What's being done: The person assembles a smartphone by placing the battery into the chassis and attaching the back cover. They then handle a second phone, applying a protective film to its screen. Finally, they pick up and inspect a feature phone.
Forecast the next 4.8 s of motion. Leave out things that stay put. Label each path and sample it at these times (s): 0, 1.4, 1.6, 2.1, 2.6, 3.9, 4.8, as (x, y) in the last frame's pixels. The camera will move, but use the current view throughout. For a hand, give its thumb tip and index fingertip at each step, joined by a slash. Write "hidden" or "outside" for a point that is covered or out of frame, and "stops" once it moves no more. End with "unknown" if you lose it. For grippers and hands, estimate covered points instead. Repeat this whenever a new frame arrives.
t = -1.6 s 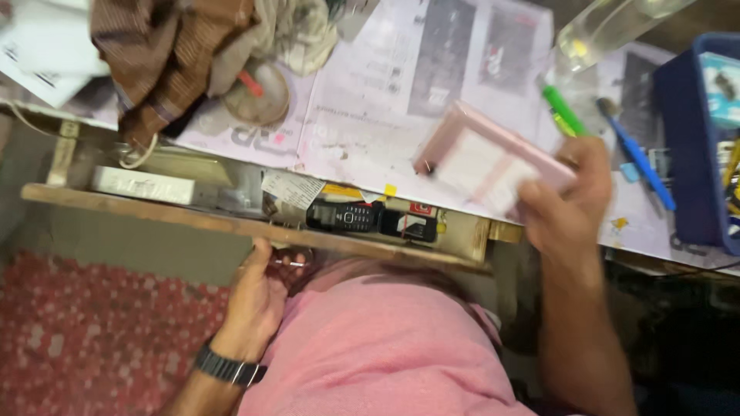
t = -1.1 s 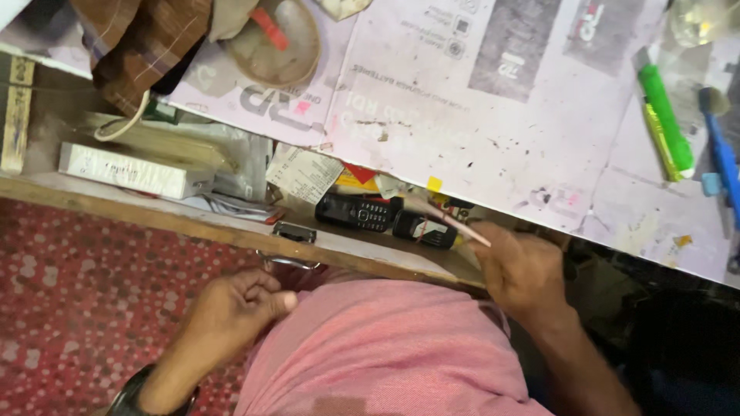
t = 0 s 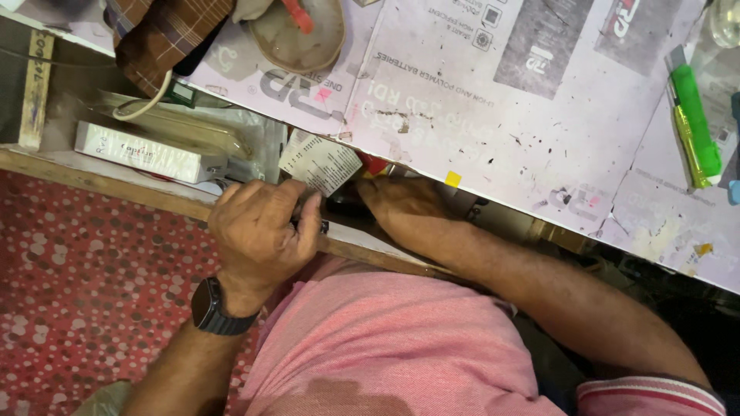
black feature phone with green trim: (347, 203) outside outside (681, 133) (690, 90) (730, 71) (724, 83)
left hand: (318, 193)/(302, 186) (543, 192)/(572, 105) (642, 166)/(652, 109) (581, 140)/(572, 149) (554, 134)/(614, 88) (582, 141)/(620, 93) (565, 154)/(593, 98)
right hand: (376, 203)/(366, 187) (594, 188)/(721, 93) (609, 165)/outside (594, 178)/(655, 93) (579, 161)/(642, 113) (584, 167)/(659, 114) (583, 180)/(652, 118)

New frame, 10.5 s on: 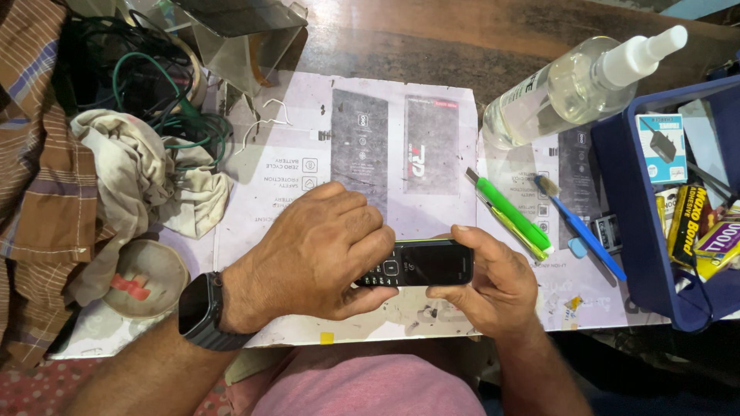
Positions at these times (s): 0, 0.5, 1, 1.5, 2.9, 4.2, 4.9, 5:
black feature phone with green trim: (413, 263) (413, 263) (414, 264) (413, 264) (414, 265) (420, 272) (442, 278) (441, 272)
left hand: (386, 295)/(376, 248) (386, 295)/(377, 247) (386, 294)/(381, 245) (385, 295)/(380, 246) (387, 295)/(383, 244) (421, 308)/(422, 270) (413, 273)/(415, 263) (413, 271)/(415, 263)
right hand: (430, 294)/(456, 230) (430, 295)/(456, 231) (430, 295)/(456, 231) (429, 296)/(455, 232) (428, 296)/(455, 234) (447, 290)/(427, 225) (453, 300)/(419, 202) (452, 287)/(420, 200)

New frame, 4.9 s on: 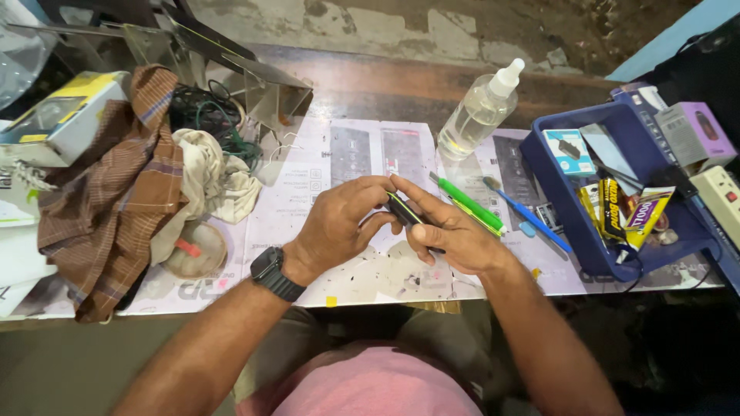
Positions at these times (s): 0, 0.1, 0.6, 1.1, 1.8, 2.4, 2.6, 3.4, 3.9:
black feature phone with green trim: (410, 220) (410, 218) (411, 222) (409, 218) (402, 222) (405, 224) (397, 206) (427, 208) (418, 207)
left hand: (390, 217)/(388, 199) (391, 216)/(389, 202) (389, 217)/(388, 193) (387, 213)/(385, 191) (387, 218)/(381, 192) (386, 221)/(381, 196) (399, 210)/(382, 183) (420, 157)/(411, 161) (412, 162)/(405, 164)
right hand: (418, 229)/(393, 183) (418, 225)/(394, 183) (423, 221)/(395, 188) (424, 218)/(393, 189) (410, 225)/(386, 198) (410, 223)/(386, 196) (404, 232)/(398, 184) (429, 198)/(410, 164) (420, 202)/(409, 169)

